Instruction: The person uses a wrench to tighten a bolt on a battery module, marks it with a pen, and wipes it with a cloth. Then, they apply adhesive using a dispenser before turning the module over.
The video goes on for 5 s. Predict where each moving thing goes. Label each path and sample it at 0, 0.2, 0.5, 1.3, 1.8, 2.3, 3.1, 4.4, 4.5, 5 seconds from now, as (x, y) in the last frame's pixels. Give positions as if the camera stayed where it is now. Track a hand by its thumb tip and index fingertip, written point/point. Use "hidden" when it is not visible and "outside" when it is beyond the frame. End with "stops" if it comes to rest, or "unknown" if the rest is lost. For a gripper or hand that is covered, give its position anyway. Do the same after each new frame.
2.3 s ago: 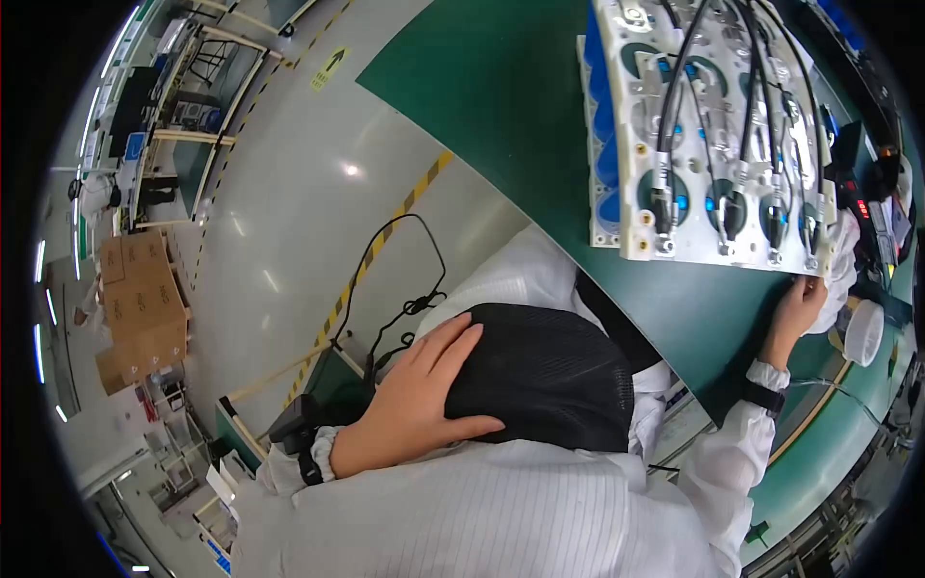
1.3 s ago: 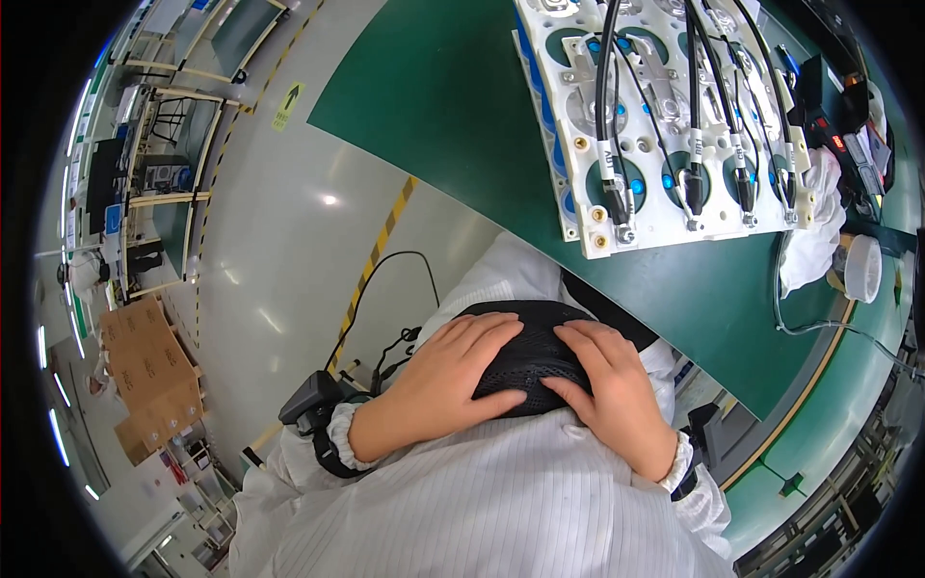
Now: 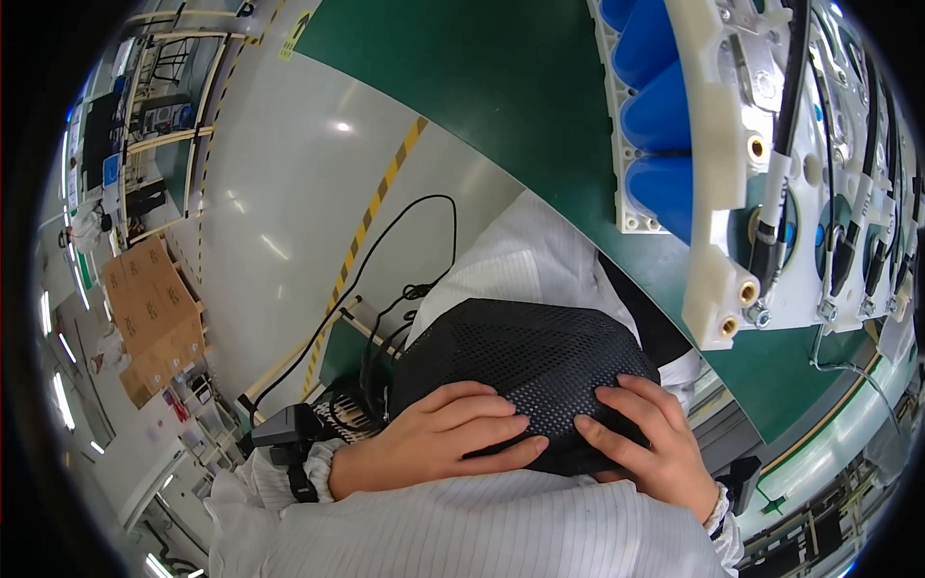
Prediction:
white cloth glove: (899, 311) (899, 311) (899, 311) (899, 311) (899, 311) (899, 311) (899, 311) (863, 264) stops
left hand: (502, 449)/(528, 449) (508, 448)/(539, 445) (509, 459)/(520, 449) (508, 456)/(529, 434) (509, 448)/(532, 421) (526, 400)/(548, 352) (523, 399)/(536, 356) (638, 321)/(676, 222) (636, 321)/(677, 225) (594, 243)/(577, 47)
right hand: (606, 470)/(580, 428) (607, 470)/(582, 430) (604, 476)/(580, 430) (593, 478)/(576, 428) (593, 468)/(584, 409) (577, 398)/(604, 337) (567, 402)/(602, 337) (814, 298)/(820, 298) (819, 300)/(823, 302) (865, 311)/(861, 312)

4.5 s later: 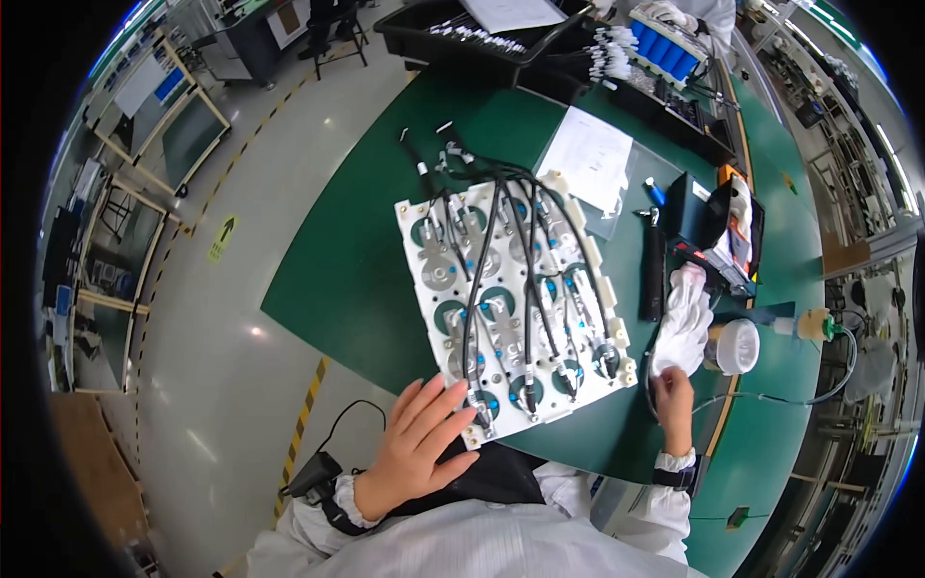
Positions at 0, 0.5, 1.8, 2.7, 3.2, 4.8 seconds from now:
black torque wrench: (652, 264) (652, 264) (652, 264) (652, 264) (646, 262) (674, 428)
black marker pen: hidden hidden (543, 471) (389, 426) (375, 430) (393, 438)
left hand: (473, 452)/(468, 410) (429, 428)/(410, 363) (481, 456)/(481, 450) (387, 424)/(367, 438) (375, 424)/(355, 438) (388, 426)/(365, 439)
right hand: (658, 377)/(663, 375) (681, 365)/(682, 366) (553, 494)/(529, 467) (660, 305)/(660, 296) (637, 288)/(646, 288) (678, 452)/(697, 442)

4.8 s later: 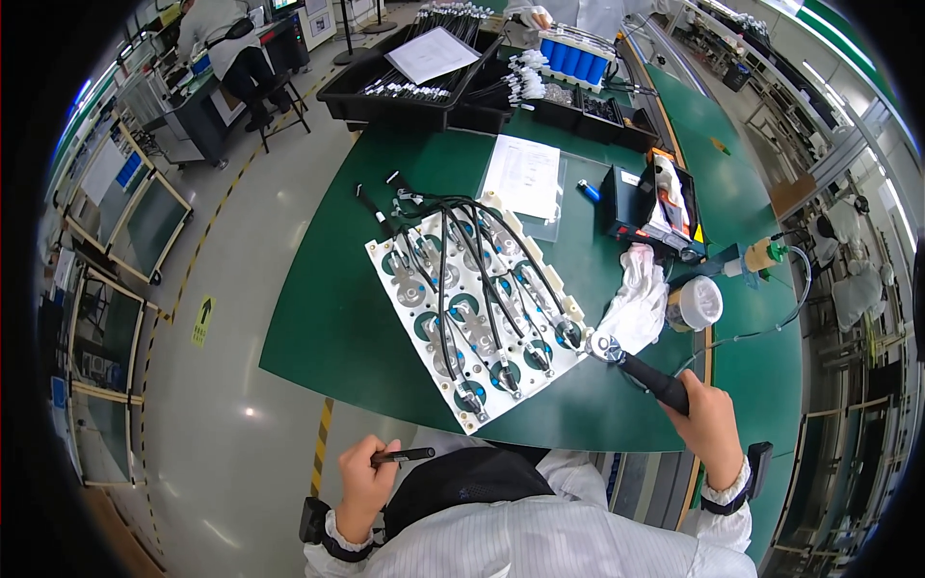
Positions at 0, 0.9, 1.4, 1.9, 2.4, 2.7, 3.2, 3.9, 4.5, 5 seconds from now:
black torque wrench: (646, 374) (590, 398) (582, 366) (592, 373) (609, 267) (566, 237) stops
black marker pen: (403, 455) (402, 464) (394, 463) (406, 447) (400, 453) (432, 444) (551, 441) (506, 409) (594, 385) (552, 398)
left hand: (397, 444)/(378, 461) (392, 455)/(375, 470) (390, 459)/(373, 468) (401, 450)/(385, 454) (393, 459)/(383, 454) (420, 470)/(417, 454) (499, 457)/(489, 451) (453, 429)/(449, 421) (449, 451)/(402, 408) (479, 467)/(468, 422)
right hand: (668, 407)/(682, 392) (639, 416)/(645, 399) (623, 349)/(612, 337) (626, 368)/(625, 355) (598, 303)/(607, 300) (586, 274)/(595, 255) (523, 483)/(476, 452) (463, 412)/(469, 440) (573, 377)/(557, 377) (509, 394)/(532, 397)

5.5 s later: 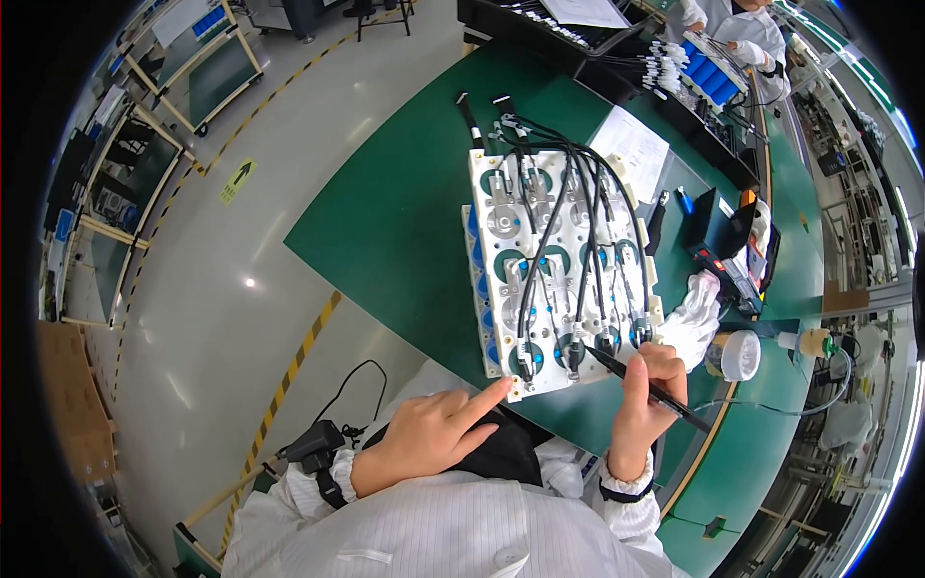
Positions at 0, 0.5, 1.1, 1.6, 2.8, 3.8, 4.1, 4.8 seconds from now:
black marker pen: (649, 389) (663, 387) (689, 382) (699, 379) (610, 444) (659, 421) (656, 420) (683, 407)
left hand: (490, 428)/(510, 380) (491, 430)/(503, 378) (485, 431)/(497, 375) (483, 433)/(490, 374) (491, 433)/(503, 374) (485, 436)/(490, 371) (485, 436)/(488, 369) (479, 432)/(475, 366)
right hand: (634, 358)/(639, 380) (651, 353)/(652, 374) (682, 348)/(677, 366) (696, 349)/(687, 357) (565, 412)/(580, 421) (631, 383)/(640, 401) (626, 381)/(636, 400) (661, 368)/(662, 385)

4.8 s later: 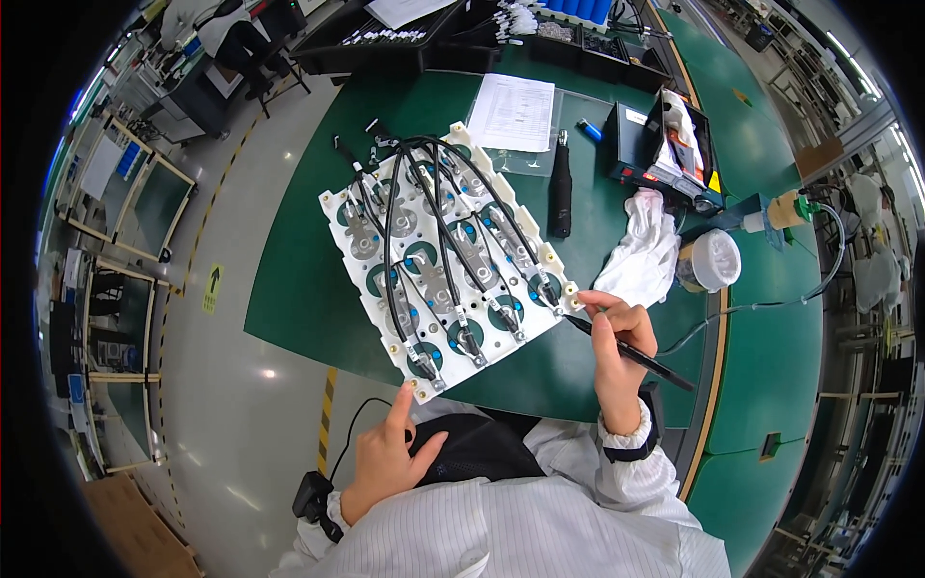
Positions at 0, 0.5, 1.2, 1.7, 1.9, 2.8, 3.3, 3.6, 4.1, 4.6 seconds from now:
white battery module with black cables: (445, 260) (445, 260) (445, 260) (445, 260) (445, 260) (445, 260) (445, 260) (445, 260) (448, 261) (473, 253)
black marker pen: (629, 351) (639, 409) (587, 425) (511, 449) (532, 457) (525, 455) (601, 229) (583, 155) stops
left hand: (443, 440)/(401, 382) (413, 435)/(376, 402) (432, 516)/(444, 487) (501, 479)/(481, 402) (515, 476)/(498, 396) (537, 481)/(534, 430) (338, 184)/(351, 186) (358, 153)/(369, 161) (325, 197)/(349, 204) (390, 410)/(378, 349)
right hand: (595, 316)/(606, 333) (643, 375)/(648, 385) (598, 425)/(617, 387) (523, 441)/(517, 440) (483, 469)/(496, 451) (574, 442)/(575, 443) (632, 247)/(618, 249) (604, 273)/(598, 258) (589, 314)/(537, 324) (584, 132)/(558, 192)

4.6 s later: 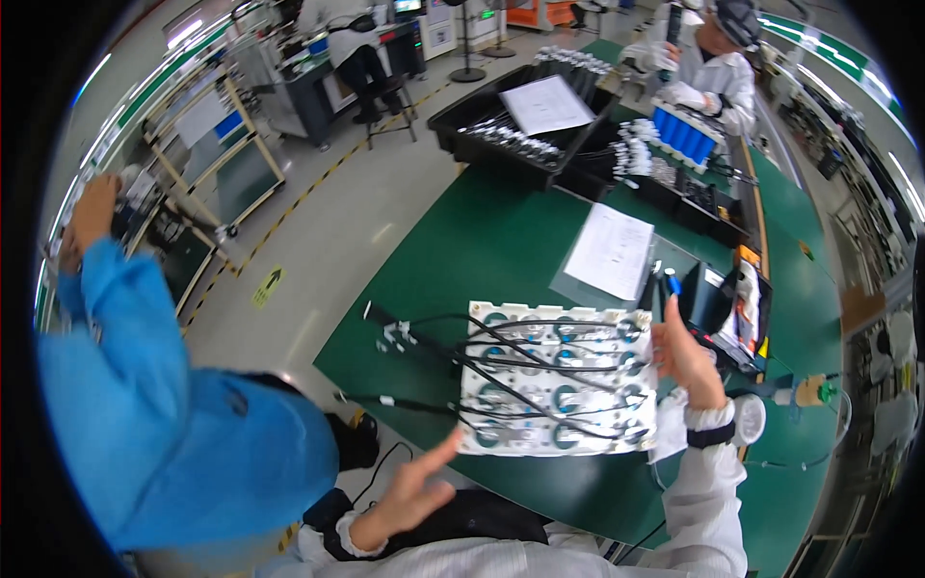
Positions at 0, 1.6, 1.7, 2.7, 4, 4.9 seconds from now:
white battery module with black cables: (556, 380) (558, 380) (562, 383) (561, 408) stops
white cloth glove: (669, 426) (677, 408) (680, 407) (512, 344) (540, 370) (552, 410)
left hand: (456, 490)/(455, 436) (432, 301)/(479, 316) (430, 302)/(479, 315) (475, 396)/(471, 386) (489, 417)/(479, 404) (491, 466)/(486, 457)
right hand: (672, 297)/(635, 338) (652, 444)/(664, 435) (649, 444)/(660, 435) (501, 392)/(505, 384) (515, 425)/(515, 413) (540, 458)/(529, 449)

